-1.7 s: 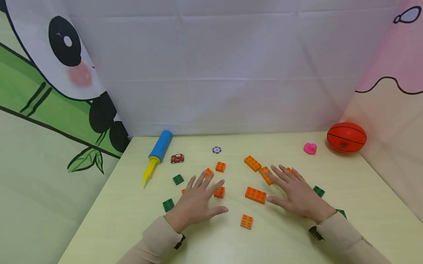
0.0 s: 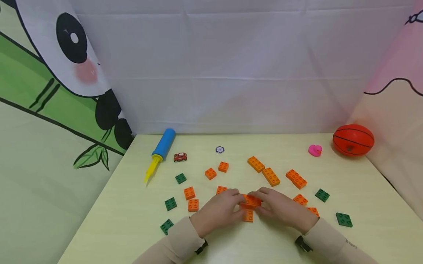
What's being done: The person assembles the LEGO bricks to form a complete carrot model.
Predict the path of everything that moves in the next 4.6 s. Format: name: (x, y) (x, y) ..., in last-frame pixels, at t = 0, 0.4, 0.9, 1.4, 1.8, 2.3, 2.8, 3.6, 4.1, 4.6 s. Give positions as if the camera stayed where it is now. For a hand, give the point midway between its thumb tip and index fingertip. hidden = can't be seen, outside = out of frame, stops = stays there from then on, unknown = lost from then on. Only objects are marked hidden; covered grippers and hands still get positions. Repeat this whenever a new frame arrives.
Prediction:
long orange brick: (250, 202) (247, 211) stops
long light-orange brick: (271, 177) (271, 177) (271, 177) (271, 177) (271, 177) (271, 177) (270, 176) (272, 178) (263, 203) (262, 209)
right hand: (246, 202) (244, 212) (245, 215) (244, 212) (243, 213) (244, 210) (260, 179) (263, 178) (257, 203) (251, 209)

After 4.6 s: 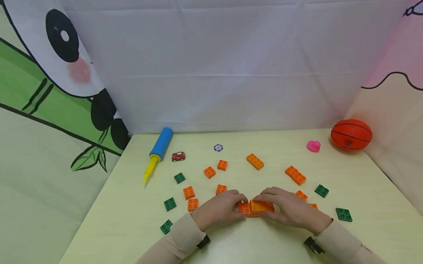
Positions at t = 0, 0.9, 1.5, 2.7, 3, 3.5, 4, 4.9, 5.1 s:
long orange brick: (247, 210) (248, 212) (247, 210) (246, 211) (249, 214) (250, 216) stops
long light-orange brick: (255, 161) (255, 161) (259, 163) (237, 189) (237, 204) (238, 208) stops
left hand: (240, 209) (243, 198) (258, 162) (237, 189) (239, 204) (239, 208) stops
right hand: (251, 207) (251, 208) (249, 208) (248, 209) (249, 209) (249, 209) (249, 209) (272, 204) (294, 209)

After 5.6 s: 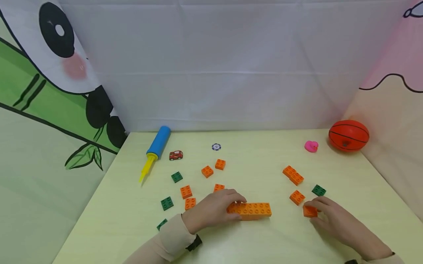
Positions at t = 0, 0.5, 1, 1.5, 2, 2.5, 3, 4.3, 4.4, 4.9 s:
small orange square brick: (310, 211) (290, 207) (267, 207) (267, 207) (266, 207) (271, 205) (271, 206) (273, 207) stops
small orange square brick: (297, 197) (297, 197) (297, 197) (297, 197) (297, 197) (297, 198) (297, 198) (261, 201) (260, 204) (260, 205)
right hand: (299, 214) (281, 208) (260, 207) (257, 207) (256, 207) (266, 201) (293, 199) (255, 204) (253, 205) (252, 209)

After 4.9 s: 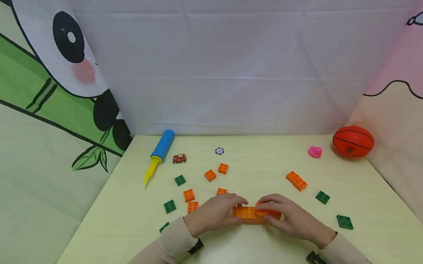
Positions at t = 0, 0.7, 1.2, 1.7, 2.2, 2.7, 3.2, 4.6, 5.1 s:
long light-orange brick: (244, 213) (244, 212) (244, 213) (245, 213) (243, 212) (234, 208) (236, 209) stops
small orange square brick: (222, 191) (222, 191) (222, 191) (222, 194) (224, 196) (243, 205) (246, 207) stops
small orange square brick: (193, 207) (193, 207) (193, 207) (193, 207) (193, 207) (193, 207) (193, 207) (193, 209) (209, 205)
left hand: (238, 212) (239, 212) (239, 212) (220, 194) (222, 197) (240, 204) (243, 206) (192, 210) (208, 202)
right hand: (254, 214) (254, 215) (262, 210) (263, 209) (262, 208) stops

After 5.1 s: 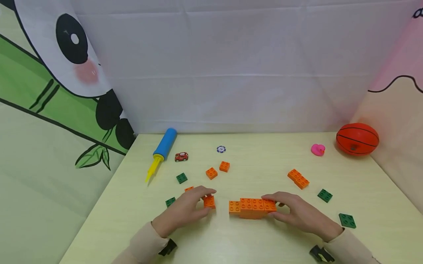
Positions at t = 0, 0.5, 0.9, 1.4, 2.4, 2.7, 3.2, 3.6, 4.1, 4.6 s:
small orange square brick: (209, 202) (234, 203) stops
small orange square brick: (302, 182) (302, 182) (302, 182) (302, 182) (301, 179) (298, 176) (267, 198) (264, 200) stops
left hand: (208, 200) (232, 202) stops
right hand: (259, 206) (259, 206) (259, 206) (258, 206) (286, 177) (283, 177) (254, 199) (250, 201) (250, 202) (265, 177)

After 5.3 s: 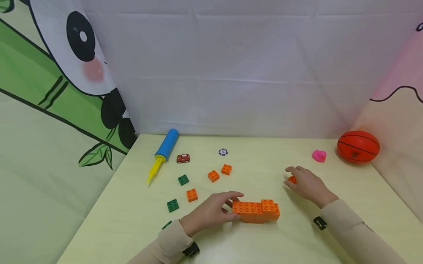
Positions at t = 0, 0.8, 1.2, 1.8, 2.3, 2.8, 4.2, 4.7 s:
small orange square brick: (292, 180) (293, 179) (265, 185) (256, 204) stops
small orange square brick: (192, 195) (192, 195) (192, 195) (192, 195) (192, 195) (192, 195) (225, 194) (245, 202)
left hand: (236, 205) (236, 205) (237, 204) (237, 205) (236, 205) (237, 204) (224, 193) (243, 200)
right hand: (278, 177) (282, 178) (258, 187) (245, 204) (247, 205) (255, 206) (261, 204) (261, 204)

